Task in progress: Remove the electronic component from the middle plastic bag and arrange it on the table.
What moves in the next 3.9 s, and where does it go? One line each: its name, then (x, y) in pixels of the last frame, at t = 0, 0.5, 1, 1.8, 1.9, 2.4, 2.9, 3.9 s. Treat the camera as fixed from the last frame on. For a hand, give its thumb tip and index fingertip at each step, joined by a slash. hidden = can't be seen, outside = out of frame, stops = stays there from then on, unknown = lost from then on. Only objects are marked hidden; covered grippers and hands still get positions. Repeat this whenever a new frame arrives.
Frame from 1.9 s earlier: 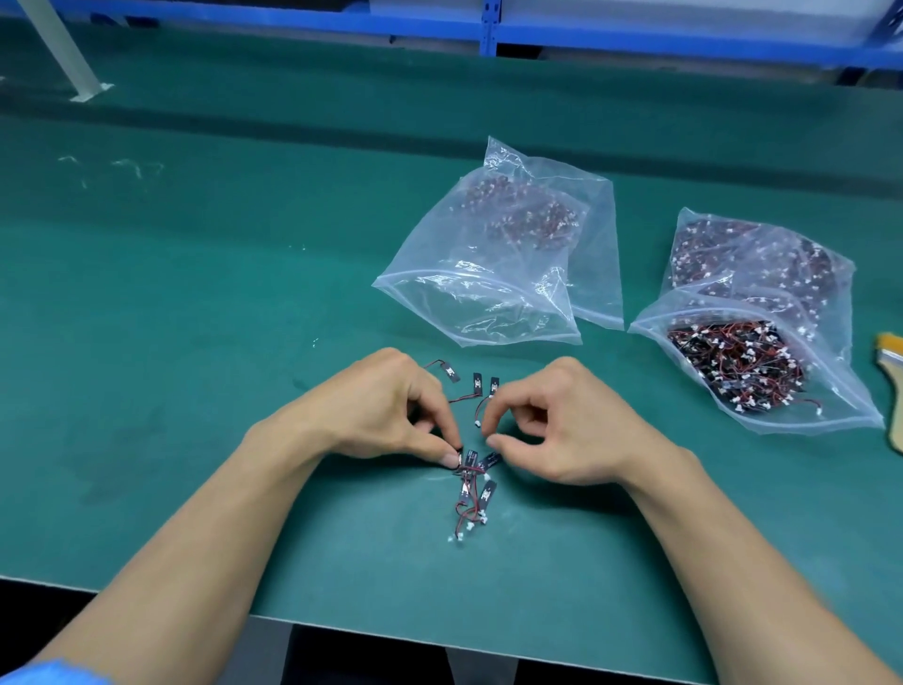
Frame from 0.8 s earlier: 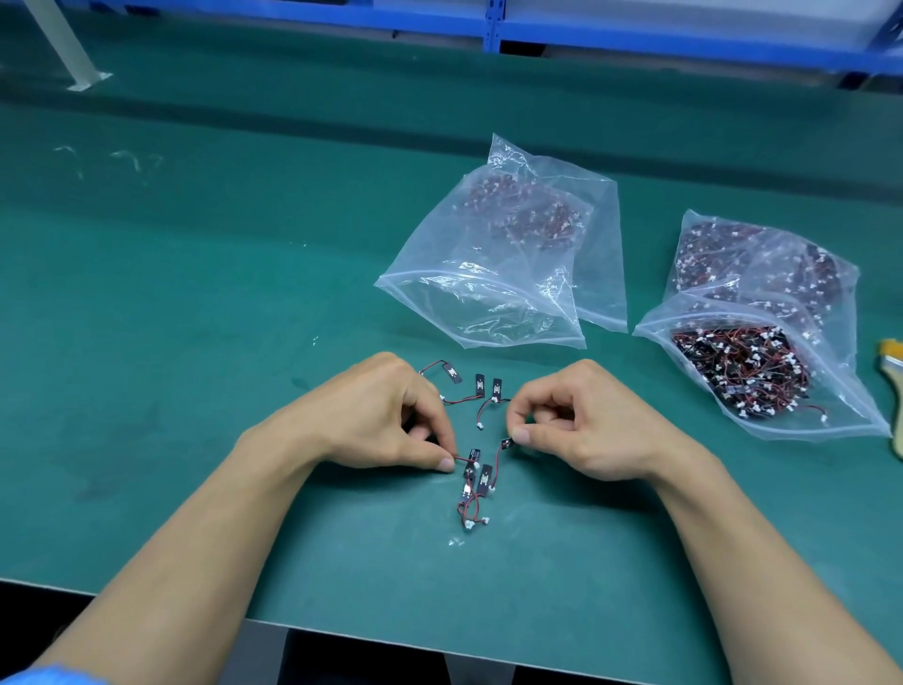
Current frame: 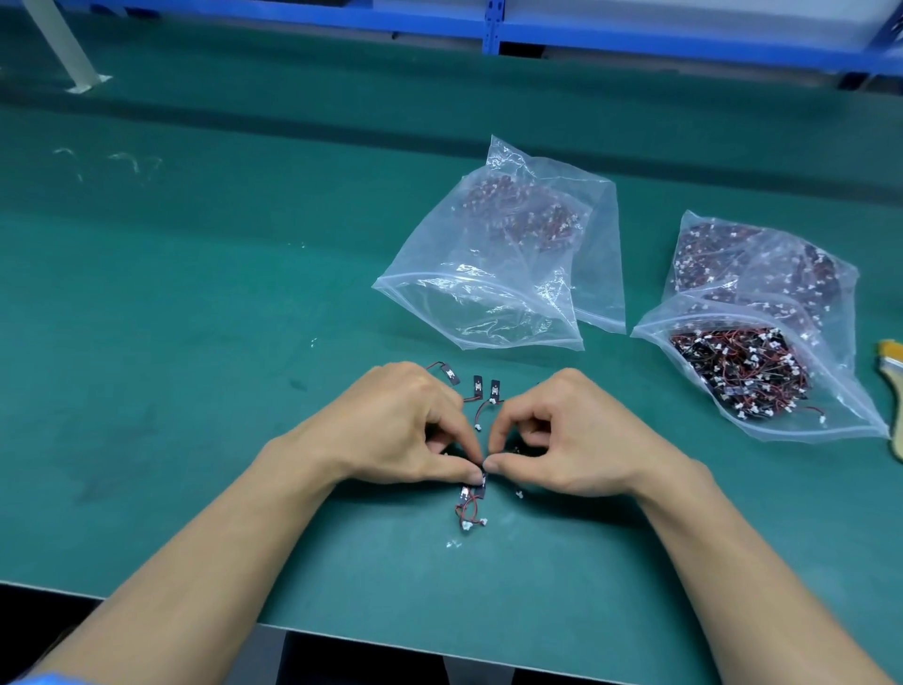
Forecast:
small black circuit board with red wire: (466, 490) (445, 478) (447, 467) (474, 488) (468, 486) (454, 471) (450, 466) (449, 485)
small black circuit board with red wire: (480, 484) (480, 483) (487, 477) (510, 492) (510, 491) (504, 473) (489, 477) (480, 462)
left hand: (493, 477)/(491, 463) (465, 454)/(463, 444) (460, 438)/(455, 432) (482, 459)/(483, 448) (481, 462)/(479, 452) (462, 447)/(459, 441) (461, 446)/(461, 440) (463, 440)/(457, 437)
right hand: (487, 463)/(497, 456) (480, 471)/(474, 465) (468, 487)/(474, 476) (509, 475)/(510, 471) (501, 481)/(509, 472) (501, 467)/(507, 465) (460, 486)/(458, 485) (481, 470)/(470, 448)

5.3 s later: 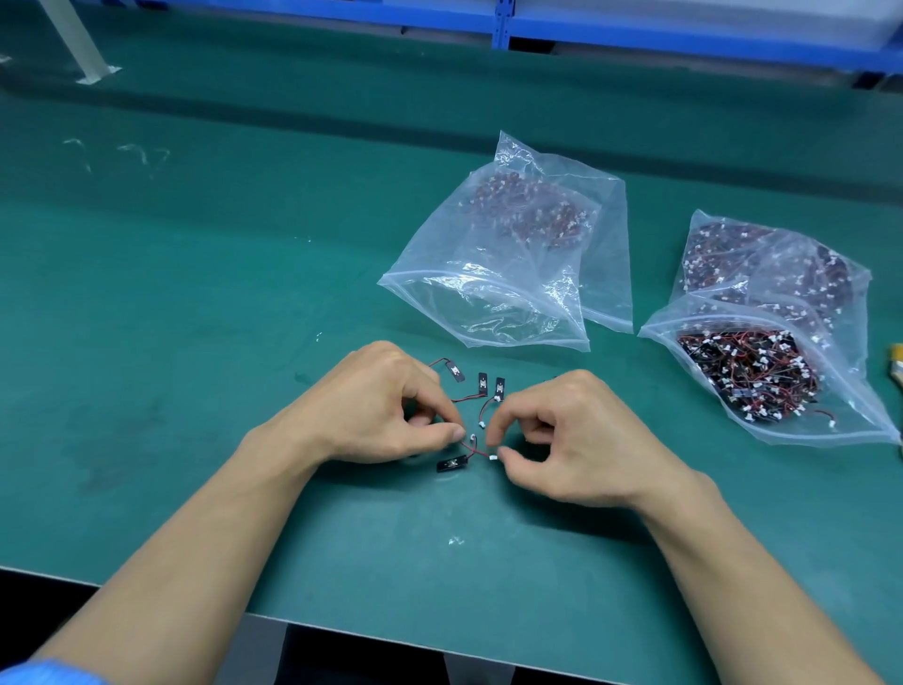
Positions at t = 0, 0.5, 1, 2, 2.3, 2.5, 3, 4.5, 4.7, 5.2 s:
small black circuit board with red wire: hidden hidden (554, 476) (559, 475) (563, 473) hidden hidden (578, 443) stops
small black circuit board with red wire: hidden hidden hidden hidden hidden hidden hidden (435, 403) (436, 402) (423, 435)
small black circuit board with red wire: (451, 465) (455, 459) (448, 456) (440, 444) stops
small black circuit board with red wire: hidden (483, 464) (509, 431) (494, 455) stops
left hand: (462, 430)/(466, 435) (460, 434)/(468, 436) (449, 447)/(456, 443) (436, 368)/(425, 385) (432, 362)/(420, 381) (434, 361)/(421, 378) (432, 357)/(421, 376) (419, 344)/(425, 378) (428, 360)/(434, 389) (434, 385)/(436, 419)
right hand: (503, 451)/(489, 445) (481, 462)/(479, 460) (512, 445)/(526, 447) (558, 493)/(566, 461) (567, 475)/(569, 463) (547, 499)/(574, 462) (541, 492)/(573, 458) (589, 332)/(596, 368) stops

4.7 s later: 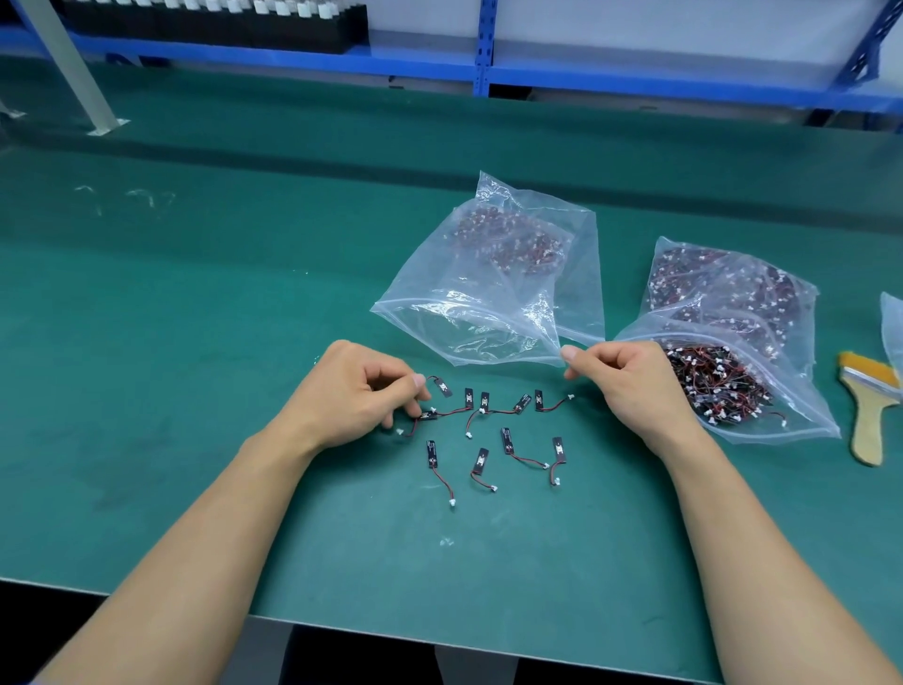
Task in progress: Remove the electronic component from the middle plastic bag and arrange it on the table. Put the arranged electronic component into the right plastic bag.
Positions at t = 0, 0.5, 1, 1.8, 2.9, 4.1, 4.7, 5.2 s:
small black circuit board with red wire: (426, 415) (415, 447) (413, 447) (413, 447) (413, 447) (413, 447) hidden hidden
bunch of small wired circuit boards: (485, 404) (485, 404) (485, 404) (485, 404) (485, 404) (485, 404) (533, 438) (516, 420)
left hand: (418, 377)/(424, 404) (423, 399)/(426, 429) (395, 338)/(402, 369) (387, 338)/(402, 362) (390, 340)/(403, 364) (457, 469)/(462, 386) (563, 454)/(563, 427) (533, 488)/(555, 390)

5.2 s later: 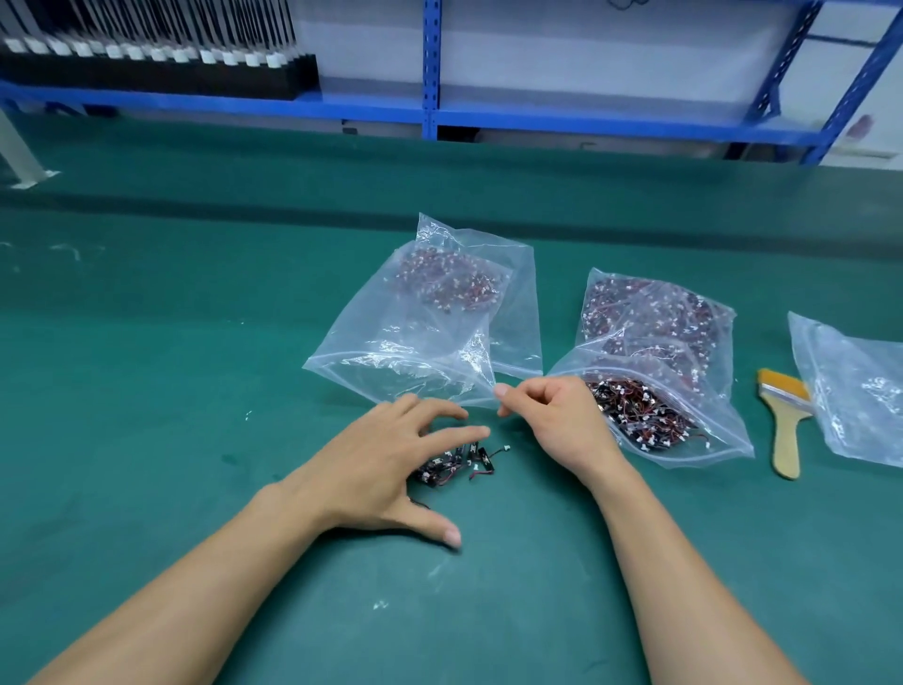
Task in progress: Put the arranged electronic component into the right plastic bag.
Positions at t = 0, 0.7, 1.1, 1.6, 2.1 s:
bunch of small wired circuit boards: (454, 462) (451, 433) (423, 431) (631, 413) hidden
left hand: (467, 535)/(488, 429) (456, 430)/(454, 425) (435, 432)/(436, 428) (639, 402)/(645, 398) (656, 356)/(666, 347)
right hand: (495, 385)/(503, 418) (496, 382)/(502, 415) (495, 383)/(504, 415) (517, 421)/(524, 394) (521, 396)/(512, 391)

